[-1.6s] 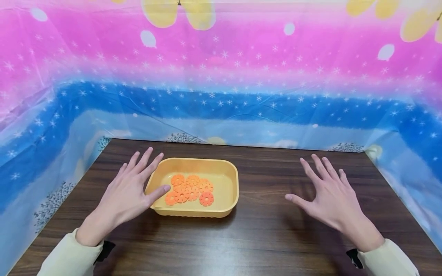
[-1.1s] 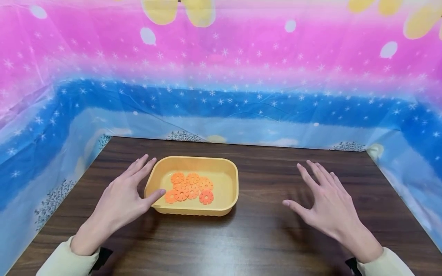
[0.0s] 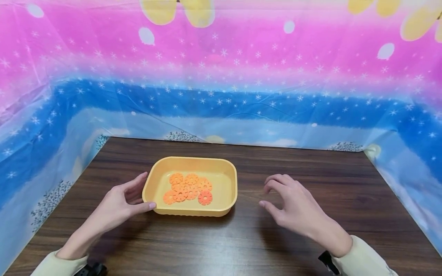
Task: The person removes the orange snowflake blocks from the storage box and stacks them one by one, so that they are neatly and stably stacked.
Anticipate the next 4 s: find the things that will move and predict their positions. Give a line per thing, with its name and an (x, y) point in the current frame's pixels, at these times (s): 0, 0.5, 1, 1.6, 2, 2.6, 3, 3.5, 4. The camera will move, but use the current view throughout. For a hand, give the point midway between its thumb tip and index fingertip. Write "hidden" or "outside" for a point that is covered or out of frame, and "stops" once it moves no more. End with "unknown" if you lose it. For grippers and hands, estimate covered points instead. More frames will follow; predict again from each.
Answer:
right hand: (256, 198) (240, 190) (227, 183) (212, 181) (209, 184) (204, 188) (203, 188) (205, 191) (206, 194)

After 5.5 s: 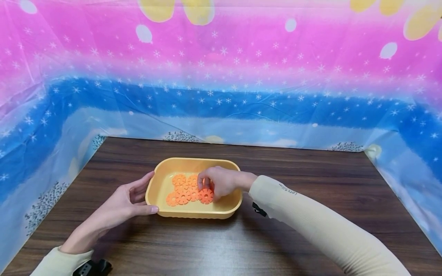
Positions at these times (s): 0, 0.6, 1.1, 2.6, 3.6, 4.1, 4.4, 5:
orange snowflake block: (206, 196) (206, 197) (206, 193) (222, 182) (245, 177) (259, 179) (266, 181) (277, 182)
right hand: (205, 193) (205, 193) (205, 190) (219, 180) (243, 177) (256, 177) (262, 180) (273, 180)

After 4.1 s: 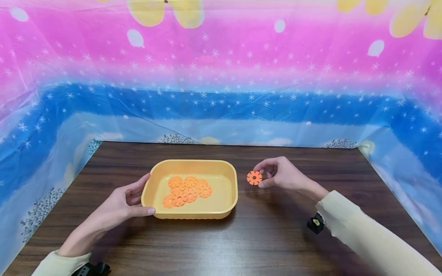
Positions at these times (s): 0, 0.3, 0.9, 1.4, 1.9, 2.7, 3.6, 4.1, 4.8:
orange snowflake block: (254, 178) (261, 180) (273, 181) (276, 181) stops
right hand: (251, 177) (257, 179) (268, 179) (271, 179) (273, 179) (271, 182) (270, 181) (270, 181) (268, 178)

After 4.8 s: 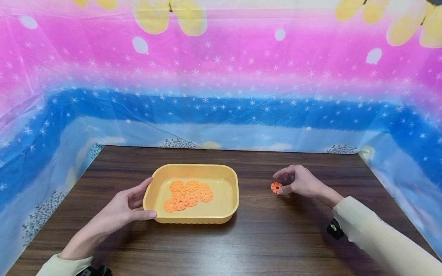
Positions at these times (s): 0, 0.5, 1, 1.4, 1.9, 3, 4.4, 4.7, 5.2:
right hand: (269, 182) (260, 177) (244, 174) (231, 169) (212, 172) (191, 190) (189, 196) stops

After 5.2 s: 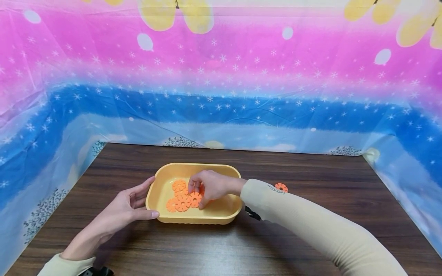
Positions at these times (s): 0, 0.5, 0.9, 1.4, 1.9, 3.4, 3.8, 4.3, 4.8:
orange snowflake block: (195, 199) (196, 199) (196, 198) (196, 196) (196, 193) (202, 187) (207, 185) (219, 183) (233, 180)
right hand: (193, 198) (193, 198) (194, 196) (193, 195) (194, 190) (200, 185) (204, 183) (215, 181) (229, 178)

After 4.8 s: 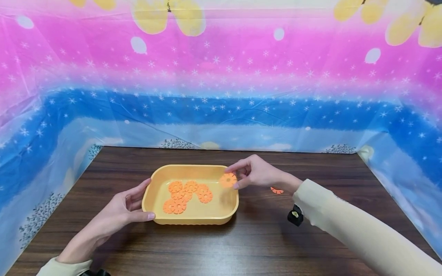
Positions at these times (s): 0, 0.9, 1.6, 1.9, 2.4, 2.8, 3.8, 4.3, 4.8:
orange snowflake block: (228, 180) (253, 181) (270, 182) (275, 184) (278, 186) stops
right hand: (225, 178) (248, 179) (265, 180) (270, 181) (272, 183) stops

